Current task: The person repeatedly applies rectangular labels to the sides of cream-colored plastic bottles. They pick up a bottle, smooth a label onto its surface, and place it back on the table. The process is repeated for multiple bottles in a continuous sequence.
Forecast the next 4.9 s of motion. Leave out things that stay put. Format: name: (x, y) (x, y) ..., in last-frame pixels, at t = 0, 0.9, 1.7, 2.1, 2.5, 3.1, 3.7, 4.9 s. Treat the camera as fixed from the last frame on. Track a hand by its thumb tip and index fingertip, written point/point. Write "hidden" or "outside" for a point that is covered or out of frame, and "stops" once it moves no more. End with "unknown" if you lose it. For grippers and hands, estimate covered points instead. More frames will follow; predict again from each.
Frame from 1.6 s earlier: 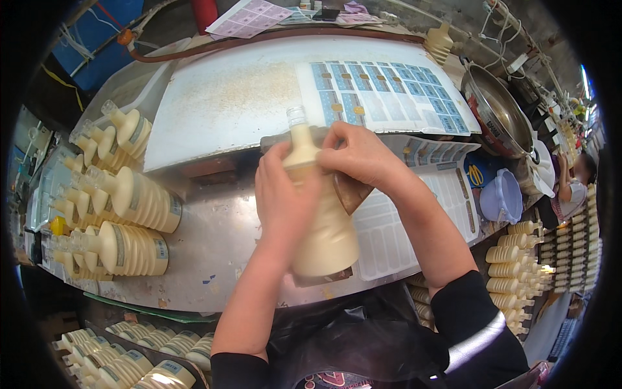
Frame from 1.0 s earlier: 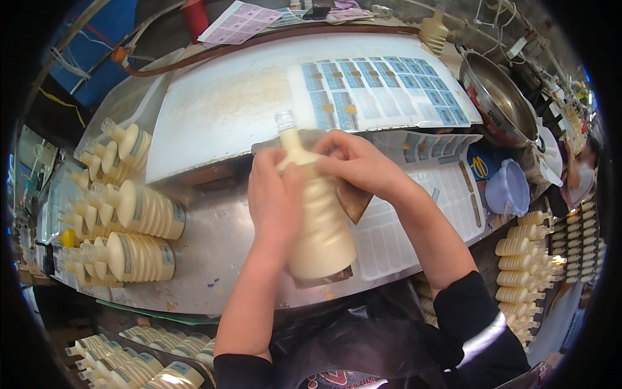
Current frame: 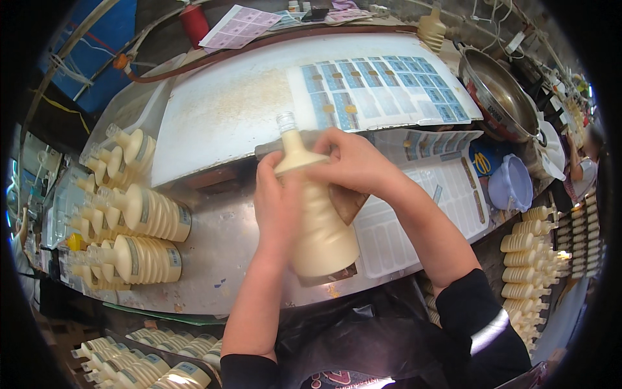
cream ribbed bottle: (316, 212) (317, 210) (314, 210) (314, 207) (322, 200) (319, 206) stops
brown scraper card: (348, 202) (343, 203) (316, 190) (302, 180) (282, 189) (294, 137) (310, 143) (312, 138)
left hand: (290, 171)/(280, 156) (291, 166)/(281, 163) (279, 173)/(289, 165) (268, 182)/(283, 170) (266, 188)/(287, 171) (255, 188)/(284, 176) (285, 179)/(283, 176) (299, 165)/(284, 160)
right hand: (310, 168)/(325, 162) (309, 162)/(325, 159) (335, 194)/(330, 183) (321, 200)/(308, 186) (303, 221)/(281, 206) (296, 141)/(295, 116) (319, 142)/(318, 113) (322, 141)/(318, 114)

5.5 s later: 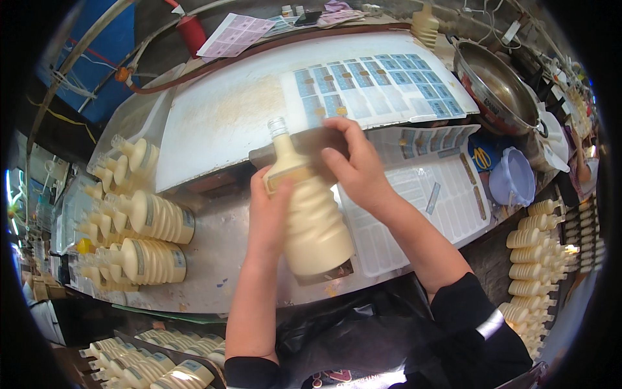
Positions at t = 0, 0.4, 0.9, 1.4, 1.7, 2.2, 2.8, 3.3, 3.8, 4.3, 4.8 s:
brown scraper card: (319, 148) (333, 153) (322, 156) (309, 160) (336, 169) (309, 186) hidden hidden (385, 265) (369, 279) (367, 280)
gold label: (290, 177) (294, 173) (298, 168) (282, 176) (292, 173) (287, 172) (298, 171) (295, 167) stops
wide blue label with gold emblem: (336, 106) (336, 106) (336, 106) (336, 106) (336, 106) (336, 106) (350, 114) (312, 262) (321, 250) stops
left hand: (282, 176)/(280, 166) (264, 186)/(269, 174) (313, 225)/(283, 201) (315, 220)/(271, 180) (313, 217)/(266, 176) (311, 245)/(272, 218) (323, 265)/(281, 235) (319, 265)/(280, 228) (290, 244)/(281, 225) stops
right hand: (327, 150)/(325, 123) (337, 152)/(343, 129) (276, 221)/(276, 215) (313, 174)/(320, 160) (335, 178)/(334, 163) (321, 184)/(313, 170) (363, 138)/(355, 129) (353, 267)/(341, 263) (362, 239)/(354, 221) (332, 244)/(332, 229) (331, 244)/(330, 227)

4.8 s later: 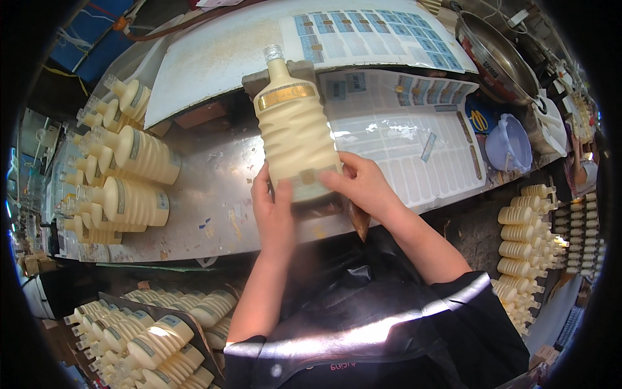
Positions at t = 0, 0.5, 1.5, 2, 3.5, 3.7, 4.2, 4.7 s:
brown scraper card: (360, 220) (369, 217) (369, 211) (372, 175) (348, 176) (355, 162) (300, 208) (309, 180)
wide blue label with gold emblem: (309, 184) (308, 182) (316, 178) (313, 181) (307, 182) (308, 181) (321, 177) (317, 178)
left hand: (283, 178)/(271, 160) (272, 185)/(270, 164) (315, 197)/(278, 165) (304, 201)/(272, 165) (270, 182)/(266, 163) (298, 196)/(272, 166) (314, 193)/(278, 162) (314, 195)/(282, 163)
right hand: (322, 176)/(321, 163) (336, 165)/(324, 155) (343, 164)/(331, 159) (376, 142)/(358, 143) (352, 174)/(353, 151) (357, 160)/(359, 141) (330, 210)/(317, 205) (322, 186)/(311, 168)

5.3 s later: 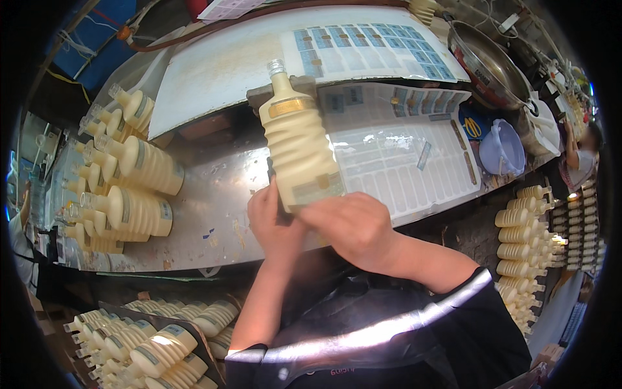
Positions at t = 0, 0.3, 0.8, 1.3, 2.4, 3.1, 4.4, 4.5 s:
brown scraper card: (319, 192) (322, 193) (329, 200) (345, 193) (354, 149) (311, 149) (334, 198) (334, 202)
wide blue label with gold emblem: (317, 189) (305, 192) (302, 194) (308, 192) (309, 191) hidden hidden hidden
narrow blue label strip: (424, 156) (424, 156) (424, 156) (424, 156) (424, 156) (424, 156) (424, 203) (423, 204)
left hand: (312, 209)/(276, 177) (305, 199)/(266, 173) (291, 188)/(269, 170) (287, 188)/(271, 172) (288, 197)/(282, 175) (307, 201)/(274, 167) (338, 200)/(342, 186) (343, 200)/(346, 186)
right hand: (326, 211)/(314, 201) (327, 192)/(331, 175) (336, 189)/(342, 175) (348, 185)/(353, 173) (356, 137)/(359, 119) (310, 145)/(307, 129) (416, 224)/(418, 216) (416, 221)/(416, 215)

